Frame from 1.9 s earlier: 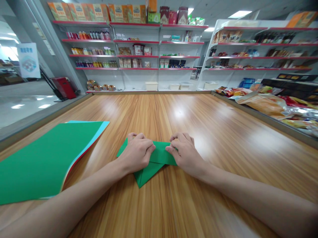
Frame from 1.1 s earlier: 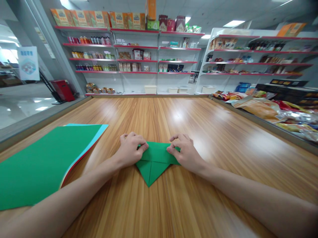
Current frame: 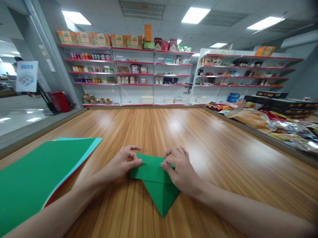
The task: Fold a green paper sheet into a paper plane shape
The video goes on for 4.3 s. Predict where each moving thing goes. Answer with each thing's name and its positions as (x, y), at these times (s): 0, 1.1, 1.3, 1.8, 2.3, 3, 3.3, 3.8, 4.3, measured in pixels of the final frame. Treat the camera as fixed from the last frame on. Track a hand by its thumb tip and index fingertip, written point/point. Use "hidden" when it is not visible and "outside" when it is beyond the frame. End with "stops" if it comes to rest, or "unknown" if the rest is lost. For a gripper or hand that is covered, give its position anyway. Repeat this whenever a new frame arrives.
folded green paper: (159, 179) (151, 183) (151, 184) (156, 181) (159, 177) (164, 177) (162, 182) (153, 183) (142, 177)
left hand: (142, 161)/(137, 168) (140, 167)/(146, 172) (140, 166)/(145, 172) (146, 161)/(145, 169) (142, 160)/(136, 167) (145, 160)/(142, 167) (147, 166)/(147, 171) (148, 166)/(149, 170) (138, 161)/(139, 169)

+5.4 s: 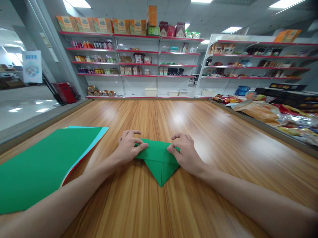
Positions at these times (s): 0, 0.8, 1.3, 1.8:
folded green paper: (159, 159) (159, 162) (159, 173) (147, 163)
left hand: (146, 144)/(145, 149) (144, 147)/(141, 152) (156, 155)/(156, 160) (144, 146)/(143, 152)
right hand: (169, 147)/(170, 151) (168, 150)/(170, 154) (162, 156)/(161, 158) (170, 152)/(170, 156)

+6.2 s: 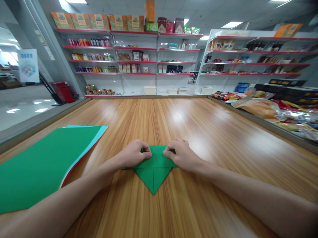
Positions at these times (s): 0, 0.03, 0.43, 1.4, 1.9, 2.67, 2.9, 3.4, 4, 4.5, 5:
folded green paper: (153, 164) (152, 163) (147, 160) (168, 159) (160, 170) (164, 163) (164, 161) (169, 155) (169, 155) (168, 155) (166, 155)
left hand: (151, 155)/(149, 159) (150, 154)/(148, 158) (145, 152)/(141, 156) (149, 149)/(148, 154) (159, 154)/(157, 158) (154, 153)/(153, 160) (155, 153)/(153, 159) (150, 150)/(149, 157) (147, 147)/(146, 153) (146, 145)/(145, 153) (141, 136)/(140, 146)
right hand: (165, 152)/(168, 157) (165, 151)/(168, 156) (169, 147)/(171, 150) (169, 145)/(171, 151) (161, 156)/(164, 161) (166, 148)/(168, 155) (166, 147)/(169, 153) (169, 143)/(171, 148) (171, 141)/(174, 149) stops

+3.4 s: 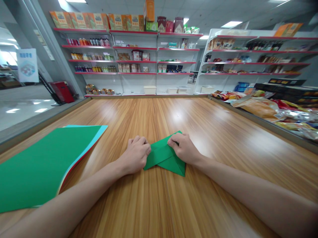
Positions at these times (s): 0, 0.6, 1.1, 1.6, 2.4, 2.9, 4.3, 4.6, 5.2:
folded green paper: (168, 153) (168, 153) (167, 153) (165, 153) (157, 160) (151, 161) (144, 150) (149, 142) (152, 137)
left hand: (150, 149)/(148, 155) (146, 145)/(145, 152) (146, 144)/(144, 152) (140, 135)/(140, 145) (151, 147)/(151, 153) (150, 147)/(149, 153) (142, 137)/(142, 143) (154, 153)/(147, 128) (139, 143)/(150, 130)
right hand: (168, 141)/(170, 147) (170, 140)/(173, 147) (170, 140)/(174, 148) (169, 139)/(173, 147) (165, 147)/(166, 151) (164, 146)/(165, 151) (170, 148)/(162, 141) (171, 143)/(167, 138) (167, 146)/(167, 131)

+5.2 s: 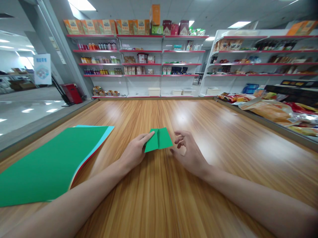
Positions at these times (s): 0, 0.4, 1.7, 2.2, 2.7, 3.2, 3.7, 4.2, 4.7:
folded green paper: (158, 139) (163, 158) (166, 161) (168, 165) (169, 162) (167, 156) (168, 162) (165, 163) (153, 136)
left hand: (145, 145)/(156, 133) (157, 157)/(162, 133) (154, 152)/(152, 145) (159, 173)/(171, 145) (159, 171)/(160, 147) (158, 164)/(149, 141) (158, 164)/(163, 135) (158, 154)/(168, 140) (155, 144)/(159, 136)
right hand: (173, 149)/(174, 134) (175, 148)/(171, 141) (174, 153)/(169, 149) (170, 153)/(164, 152) (170, 151)/(165, 148) (169, 155)/(165, 151) (170, 153)/(167, 136) (171, 149)/(174, 127) (173, 141)/(182, 125)

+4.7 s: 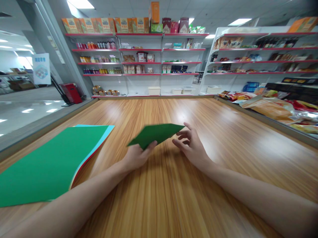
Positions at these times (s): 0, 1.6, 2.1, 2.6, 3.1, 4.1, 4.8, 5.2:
folded green paper: (154, 134) (162, 149) (162, 139) (160, 143) (158, 149) (156, 147) (154, 161) (160, 146)
left hand: (156, 143)/(160, 134) (175, 171)/(174, 155) (153, 148)/(162, 142) unknown
right hand: (175, 140)/(183, 123) (176, 150)/(169, 150) (174, 147)/(168, 143) (170, 151)/(167, 152) (169, 152)/(168, 154) (169, 156)/(165, 155) (169, 152)/(171, 154) (171, 142)/(170, 136)

